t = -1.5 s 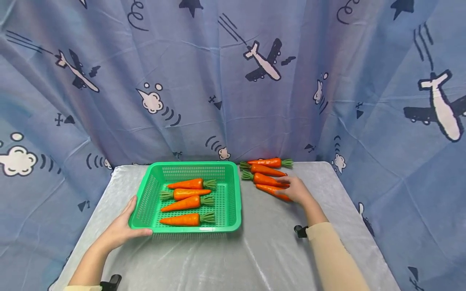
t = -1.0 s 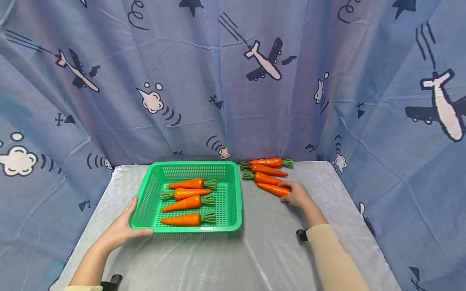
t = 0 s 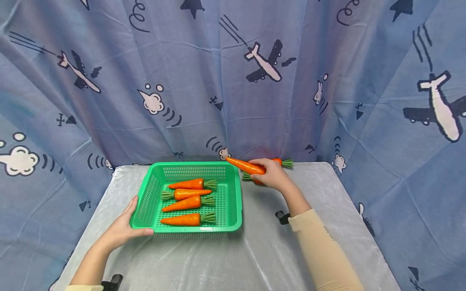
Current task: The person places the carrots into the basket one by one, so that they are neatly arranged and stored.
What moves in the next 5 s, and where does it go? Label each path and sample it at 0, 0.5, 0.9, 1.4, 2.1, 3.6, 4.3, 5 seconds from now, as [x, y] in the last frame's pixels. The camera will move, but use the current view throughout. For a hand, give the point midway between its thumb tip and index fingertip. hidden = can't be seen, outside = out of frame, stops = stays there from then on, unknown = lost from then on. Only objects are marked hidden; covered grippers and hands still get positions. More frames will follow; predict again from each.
orange carrot with green top: [248, 167] [207, 170] [189, 183] [193, 211] stops
right hand: [257, 170] [219, 173] [202, 184] [195, 192] [207, 177] [268, 174] [272, 182] [269, 173]

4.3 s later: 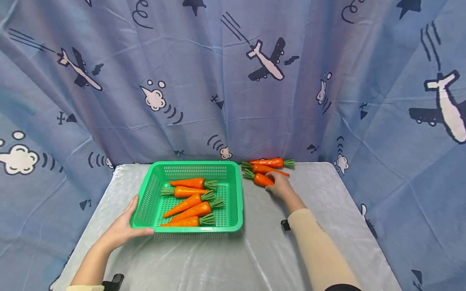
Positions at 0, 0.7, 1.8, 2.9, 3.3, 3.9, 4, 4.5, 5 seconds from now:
orange carrot with green top: [267, 182] [264, 174] [223, 164] [194, 185] stops
right hand: [273, 182] [271, 173] [230, 162] [200, 179] [201, 175] [209, 165] [212, 163] [233, 156] [258, 161]

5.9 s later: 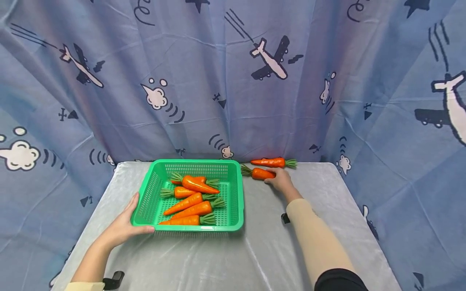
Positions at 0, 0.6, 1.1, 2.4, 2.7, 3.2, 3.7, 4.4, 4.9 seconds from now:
orange carrot with green top: [265, 174] [263, 164] [256, 153] [189, 180] [189, 191] [185, 197] stops
right hand: [273, 174] [270, 165] [263, 155] [199, 183] [201, 192] [200, 184] [214, 159] [263, 151] [281, 162]

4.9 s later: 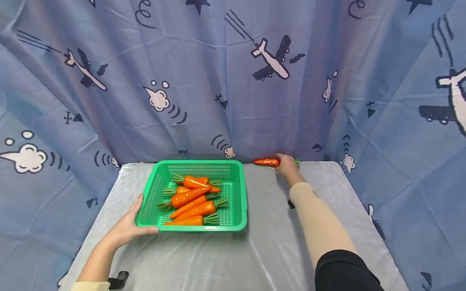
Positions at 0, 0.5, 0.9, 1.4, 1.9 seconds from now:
orange carrot with green top: [271, 162] [271, 166] [263, 153] [219, 156] [182, 192]
right hand: [284, 161] [281, 169] [272, 155] [230, 159] [200, 193]

